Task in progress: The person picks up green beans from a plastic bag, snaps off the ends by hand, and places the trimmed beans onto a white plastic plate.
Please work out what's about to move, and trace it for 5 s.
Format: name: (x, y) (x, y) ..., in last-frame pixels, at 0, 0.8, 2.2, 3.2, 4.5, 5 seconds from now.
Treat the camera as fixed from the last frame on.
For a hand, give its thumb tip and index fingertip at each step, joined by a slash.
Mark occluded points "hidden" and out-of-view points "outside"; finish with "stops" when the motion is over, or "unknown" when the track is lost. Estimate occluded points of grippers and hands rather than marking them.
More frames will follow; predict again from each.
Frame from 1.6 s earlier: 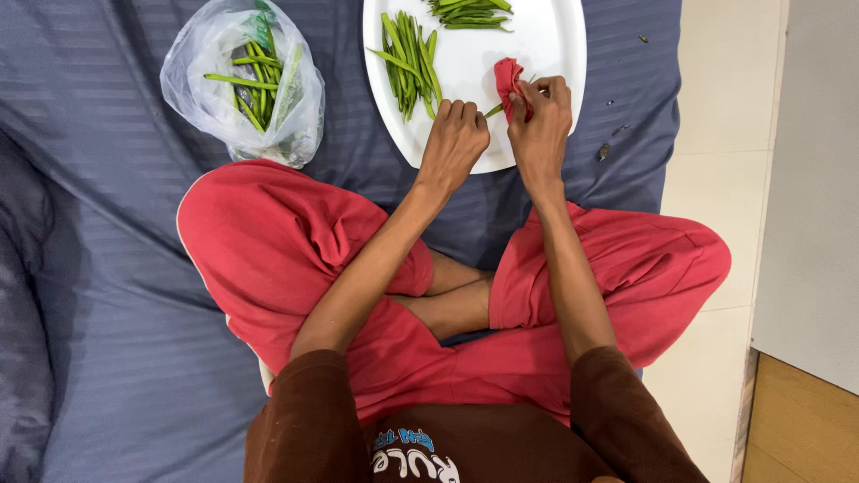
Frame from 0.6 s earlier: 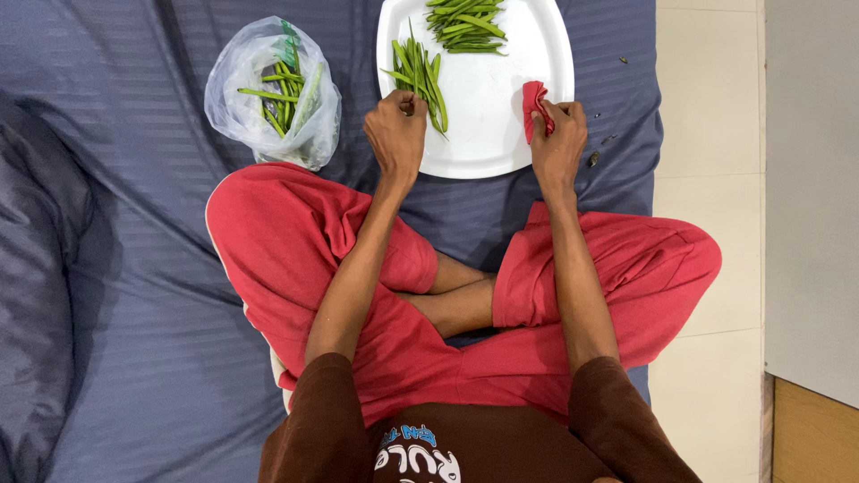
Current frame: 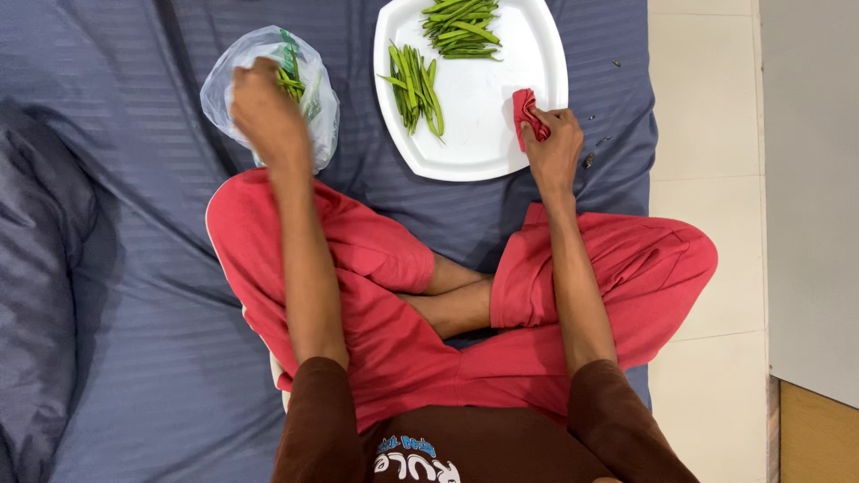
red cloth: (526, 115) (517, 139) (481, 109) (491, 99) (519, 94) (471, 112)
green bean: (298, 86) (345, 70) (473, 130) (480, 121) stops
left hand: (266, 80)/(269, 64) (343, 82)/(336, 74) (451, 149)/(456, 139) (454, 140)/(456, 135) (451, 143)/(456, 137) (458, 138)/(459, 132)
right hand: (525, 125)/(534, 105) (518, 147)/(527, 125) (486, 119)/(489, 103) (496, 106)/(501, 91) (522, 97)/(525, 82) (488, 127)/(478, 108)

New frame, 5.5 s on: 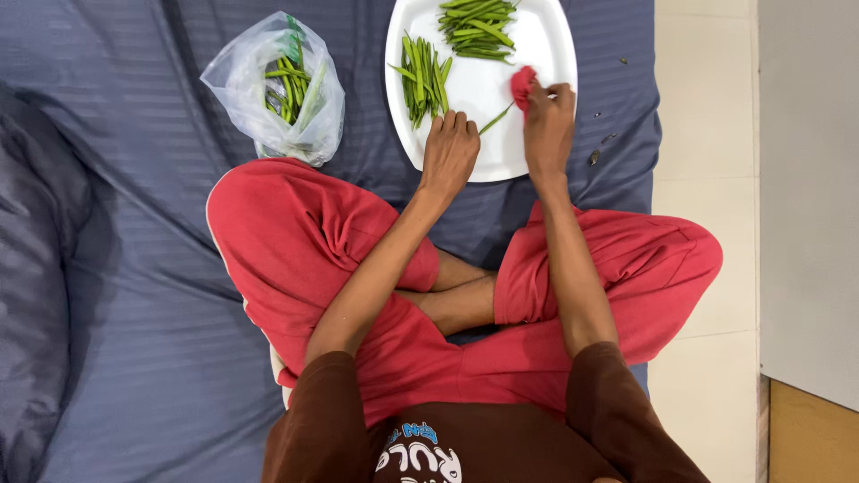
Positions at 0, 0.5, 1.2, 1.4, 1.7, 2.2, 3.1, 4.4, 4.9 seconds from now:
red cloth: (523, 87) (538, 112) (533, 130) (540, 125) (493, 123) (515, 105) (490, 112) (521, 94) (481, 114)
green bean: (495, 119) (499, 130) (498, 133) (494, 139) (494, 133) (493, 123) hidden (498, 119) (505, 120)
left hand: (461, 141)/(462, 140) (490, 144)/(501, 125) (493, 141)/(485, 136) (485, 153)/(477, 137) (472, 144)/(474, 136) (468, 141)/(472, 134) (468, 136)/(467, 133) (490, 142)/(473, 131) (464, 143)/(467, 131)
right hand: (533, 98)/(534, 80) (544, 114)/(550, 100) (539, 128)/(546, 121) (546, 124)/(553, 115) (492, 139)/(498, 116) (524, 115)/(522, 99) (499, 130)/(493, 108) (524, 106)/(522, 83) (492, 144)/(481, 116)

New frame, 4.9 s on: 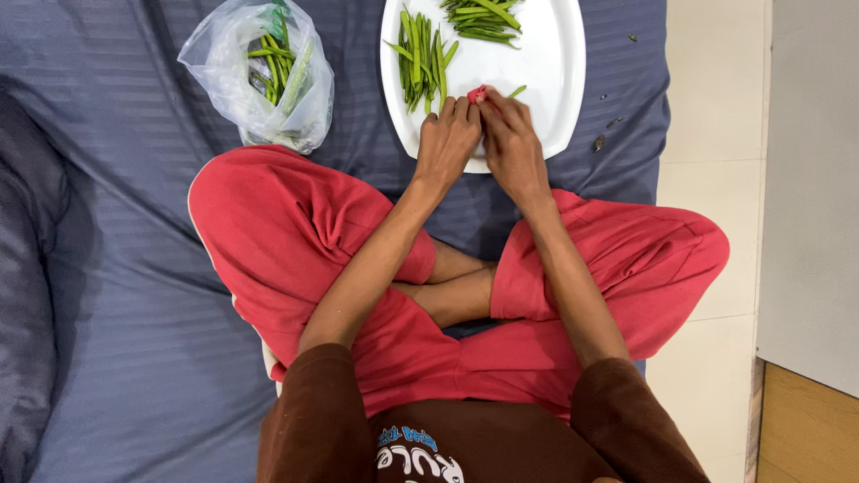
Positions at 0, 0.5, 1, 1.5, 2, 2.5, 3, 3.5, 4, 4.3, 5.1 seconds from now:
red cloth: (479, 97) (522, 74) (484, 102) (523, 73) (524, 82) (523, 88) (478, 89) (531, 91) (498, 87) (487, 86) (492, 94)
green bean: (505, 103) (497, 105) (503, 106) (497, 102) (448, 82) stops
left hand: (461, 128)/(465, 115) (457, 120)/(461, 115) (468, 121)/(464, 116) (469, 118)/(471, 118) (434, 80)/(423, 90) (249, 61)/(246, 26) (247, 56)/(244, 46) (485, 85)/(486, 77) (474, 112)/(472, 105) (472, 110)/(470, 105) (480, 118)/(474, 115)
right hand: (490, 129)/(479, 99) (529, 102)/(523, 68) (494, 136)/(483, 107) (531, 103)/(524, 71) (531, 115)/(527, 78) (521, 108)/(526, 72) (491, 125)/(458, 96) (530, 121)/(537, 78) (511, 122)/(502, 82) (499, 115)/(490, 84) (498, 121)/(492, 93)

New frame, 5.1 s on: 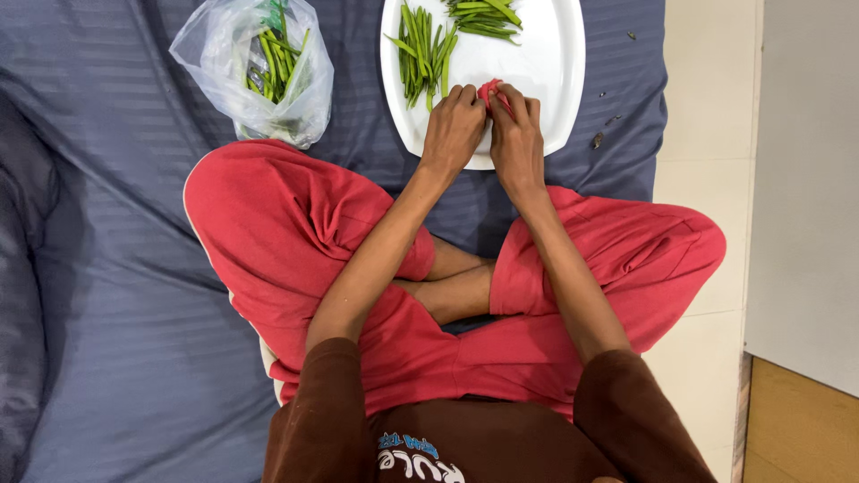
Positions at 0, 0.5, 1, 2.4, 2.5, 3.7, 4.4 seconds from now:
red cloth: (493, 94) (502, 84) (509, 82) (501, 79) (515, 77) (536, 91) (487, 88)
left hand: (480, 118)/(474, 115) (475, 116)/(475, 115) (476, 113)/(475, 112) (474, 106)/(470, 109) (473, 106)/(470, 109) (463, 110)/(465, 113) (477, 109)/(470, 111)
right hand: (499, 121)/(492, 93) (513, 107)/(506, 76) (515, 102)/(514, 76) (513, 102)/(505, 74) (526, 98)/(521, 75) (536, 98)/(542, 77) (495, 98)/(492, 75)

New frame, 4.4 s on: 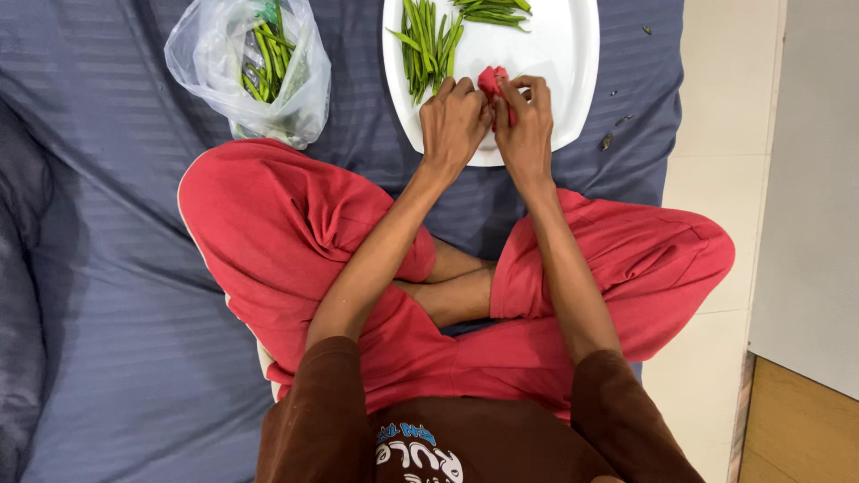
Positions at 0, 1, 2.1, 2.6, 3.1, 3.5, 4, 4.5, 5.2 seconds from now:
red cloth: (494, 87) (494, 91) (516, 88) (508, 85) (533, 97) (506, 88) (546, 88) (500, 83) (529, 84)
green bean: hidden (497, 91) (500, 103) (495, 99) (498, 104) (492, 100) (497, 93) (477, 91) (447, 88)
left hand: (482, 108)/(475, 110) (479, 110)/(475, 109) (494, 103)/(485, 91) (477, 102)/(476, 103) (469, 107)/(472, 107) (467, 106)/(472, 98) (479, 105)/(474, 100) (476, 103)/(479, 97) (415, 38)/(403, 30)
right hand: (502, 98)/(499, 74) (499, 105)/(498, 79) (516, 96)/(522, 75) (511, 92)/(514, 78) (535, 100)/(541, 85) (509, 94)/(513, 82) (548, 92)/(557, 77) (503, 100)/(501, 73) (526, 97)/(537, 70)

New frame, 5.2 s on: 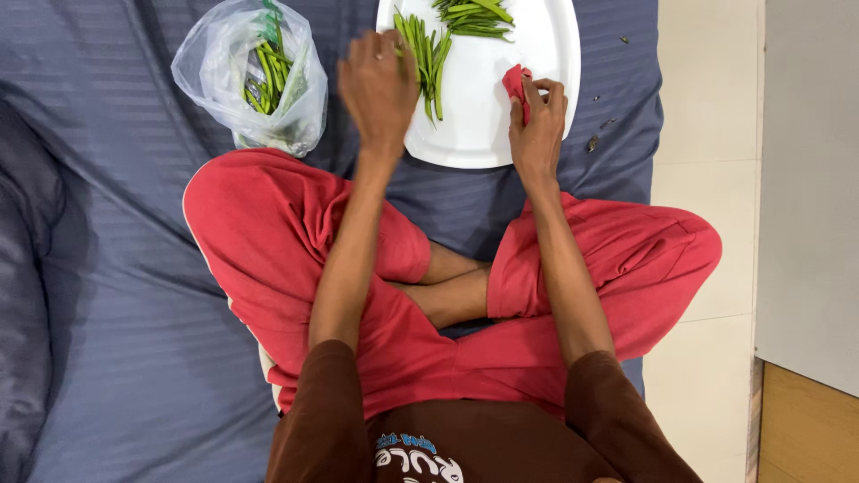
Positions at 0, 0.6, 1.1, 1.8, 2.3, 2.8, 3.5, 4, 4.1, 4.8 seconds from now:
red cloth: (517, 89) (511, 92) (510, 96) (511, 93) (544, 82) (483, 92) (533, 86) (504, 70) (520, 65) (480, 90)
green bean: hidden hidden (244, 48) (350, 48) (499, 92) (495, 94) stops
left hand: (407, 48)/(395, 41) (283, 90)/(260, 79) (258, 67)/(244, 66) (336, 34)/(338, 15) (481, 113)/(488, 87) (465, 115)/(468, 107) (462, 115)/(465, 109) (460, 115)/(464, 113) (469, 108)/(468, 108) (468, 114)/(469, 110)
right hand: (515, 101)/(524, 75) (509, 110)/(517, 79) (509, 113)/(517, 81) (509, 112)/(522, 76) (541, 92)/(556, 64) (488, 109)/(487, 85) (530, 95)/(535, 79) (514, 86)/(510, 65) (527, 83)/(526, 59) (488, 111)/(481, 81)

